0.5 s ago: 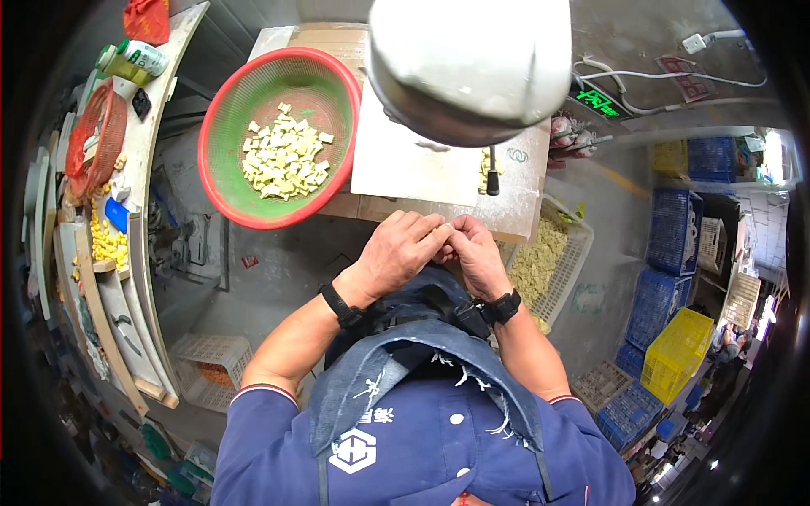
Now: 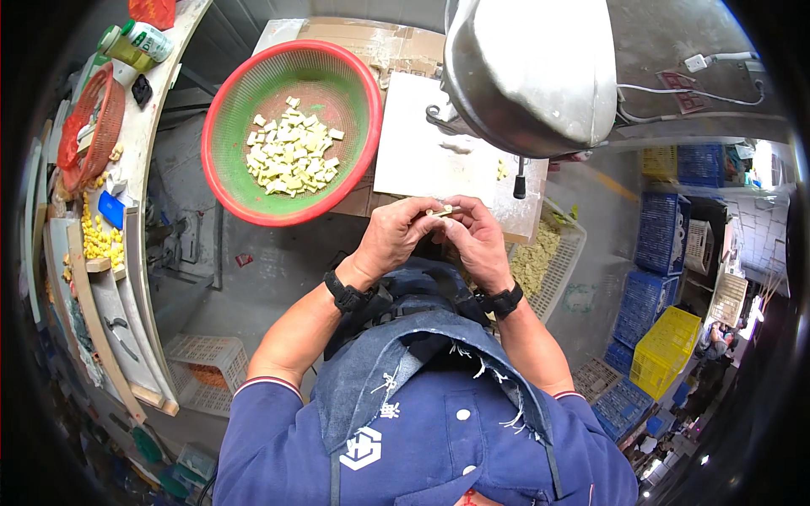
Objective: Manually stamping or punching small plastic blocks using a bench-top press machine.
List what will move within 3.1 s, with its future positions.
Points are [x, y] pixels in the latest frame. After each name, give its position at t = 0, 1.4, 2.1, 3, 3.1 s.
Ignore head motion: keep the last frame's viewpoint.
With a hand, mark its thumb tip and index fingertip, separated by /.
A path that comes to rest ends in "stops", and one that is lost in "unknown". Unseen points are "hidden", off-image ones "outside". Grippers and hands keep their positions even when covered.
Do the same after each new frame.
small pale yellow plastic block: hidden hidden [517, 190] [472, 259] [470, 260]
left hand: [436, 218]/[436, 205] [313, 372]/[307, 369] [384, 298]/[382, 287] [467, 269]/[470, 244] [466, 268]/[470, 243]
right hand: [448, 222]/[446, 203] [465, 140]/[461, 130] [524, 184]/[516, 185] [488, 254]/[481, 252] [485, 259]/[481, 254]

